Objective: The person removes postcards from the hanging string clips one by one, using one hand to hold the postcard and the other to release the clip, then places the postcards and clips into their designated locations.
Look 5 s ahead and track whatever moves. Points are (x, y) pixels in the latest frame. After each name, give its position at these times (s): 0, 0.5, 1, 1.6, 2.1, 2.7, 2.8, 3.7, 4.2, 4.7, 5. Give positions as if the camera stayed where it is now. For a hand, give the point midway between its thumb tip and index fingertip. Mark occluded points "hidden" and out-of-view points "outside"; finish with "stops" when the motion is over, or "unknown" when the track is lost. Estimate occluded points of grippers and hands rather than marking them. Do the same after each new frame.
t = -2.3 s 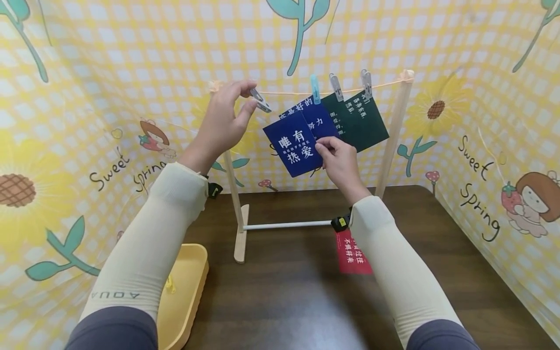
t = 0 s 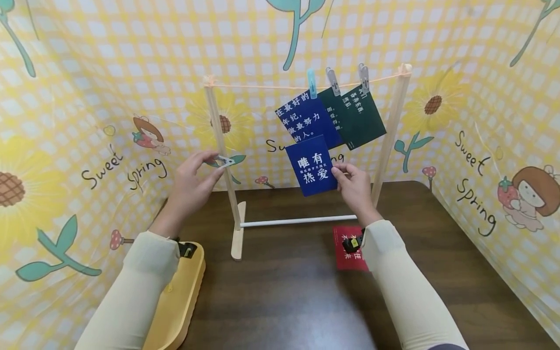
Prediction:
blue postcard with four large characters: (312, 166) (315, 175) (319, 180) (322, 182) (323, 186) (327, 193) (330, 196) (337, 204) (341, 212) (349, 221) (350, 229)
grey clothespin: (224, 161) (209, 176) (201, 187) (198, 192) (184, 204) (176, 209) (175, 209) (164, 233) (161, 259) (161, 276) (163, 280)
left hand: (214, 162) (201, 176) (192, 187) (188, 193) (174, 205) (165, 210) (164, 211) (153, 231) (153, 252) (158, 267) (160, 270)
right hand: (322, 168) (324, 177) (327, 182) (331, 185) (331, 189) (335, 198) (338, 200) (346, 208) (350, 216) (357, 226) (358, 233)

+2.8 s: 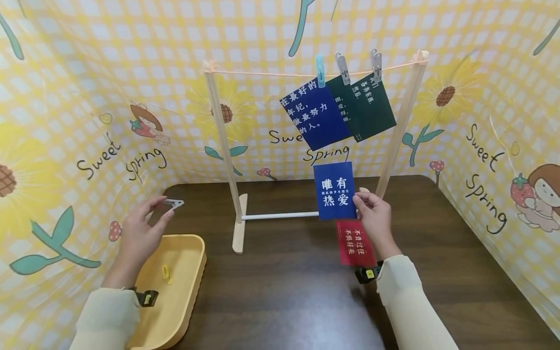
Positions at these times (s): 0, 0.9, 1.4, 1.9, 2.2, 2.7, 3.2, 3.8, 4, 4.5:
blue postcard with four large characters: (335, 192) (342, 200) (345, 207) (353, 217) (354, 225) (355, 234) (356, 239) stops
grey clothespin: (174, 203) (163, 227) (160, 253) (160, 270) (163, 274) (163, 288) (165, 290) stops
left hand: (163, 204) (152, 224) (153, 246) (158, 261) (160, 264) (160, 275) (163, 274) (166, 268) (169, 263) (172, 252)
right hand: (343, 195) (351, 203) (355, 211) (362, 221) (362, 229) (361, 236) (362, 240) (365, 241) (365, 244) (373, 243)

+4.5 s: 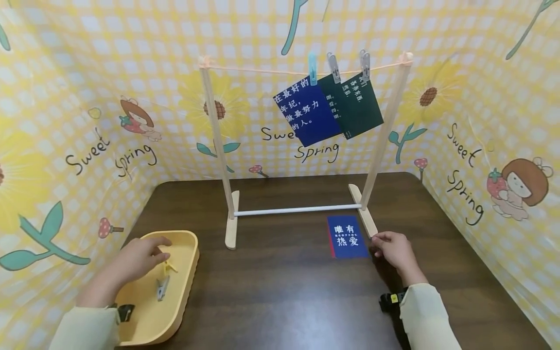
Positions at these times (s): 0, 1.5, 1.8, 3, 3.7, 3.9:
left hand: (165, 248) (250, 106) (262, 93) (287, 71) (293, 63) (297, 63)
right hand: (362, 237) (351, 153) (342, 144) (337, 130) (336, 125) (334, 124)

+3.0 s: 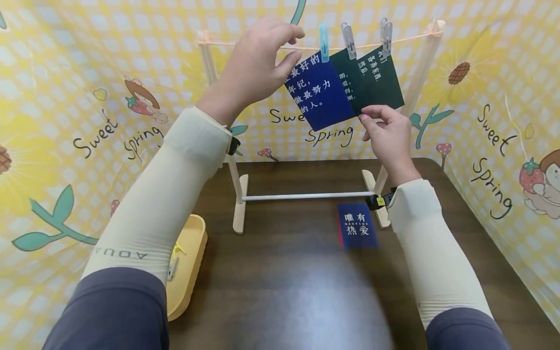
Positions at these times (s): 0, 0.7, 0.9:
left hand: (294, 47) (302, 37) (307, 37)

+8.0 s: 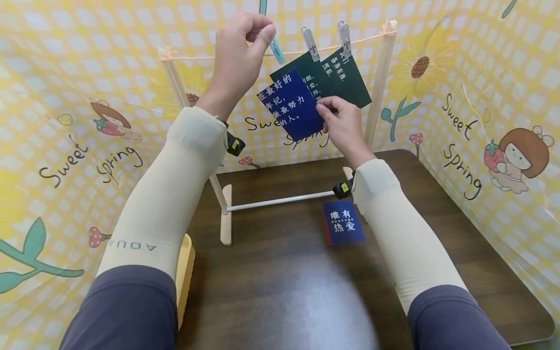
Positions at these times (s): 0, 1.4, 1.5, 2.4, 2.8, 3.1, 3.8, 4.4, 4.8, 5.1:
blue postcard with four lines of text: (292, 104) (300, 107) (299, 107) (304, 110) (308, 110) (315, 114) (321, 123) (327, 130) (330, 138) (329, 140)
light blue clothespin: (276, 50) (253, 73) (248, 72) (222, 92) (213, 99) (209, 114) (193, 138) (182, 152) (176, 167) (170, 175)
left hand: (264, 30) (245, 64) (241, 66) (215, 91) (205, 98) (201, 113) (185, 139) (174, 152) (166, 167) (159, 175)
right hand: (307, 107) (317, 112) (317, 112) (319, 116) (324, 116) (331, 120) (334, 129) (338, 138) (340, 144) (340, 148)

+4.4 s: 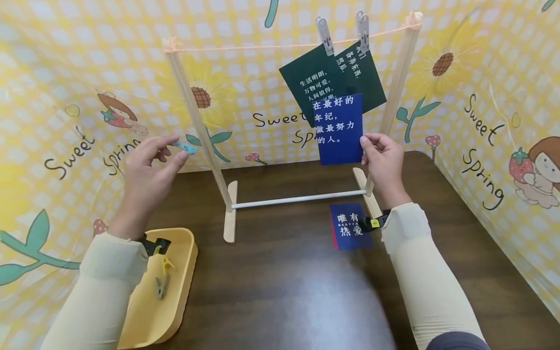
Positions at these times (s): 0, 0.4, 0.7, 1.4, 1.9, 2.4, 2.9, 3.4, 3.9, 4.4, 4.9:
blue postcard with four lines of text: (339, 129) (341, 137) (340, 139) (342, 151) (346, 165) (344, 177) (341, 187) (346, 198) (350, 203) (350, 211) (351, 216)
light blue clothespin: (185, 148) (178, 164) (172, 171) (163, 192) (164, 210) (163, 221) (159, 233) (157, 241) (154, 247) (155, 249) (158, 249)
left hand: (176, 147) (168, 163) (161, 171) (152, 192) (154, 208) (152, 217) (151, 226) (150, 234) (150, 237) (151, 240) (155, 239)
right hand: (350, 138) (351, 145) (351, 148) (351, 159) (354, 171) (352, 183) (349, 194) (353, 203) (357, 207) (358, 215) (359, 219)

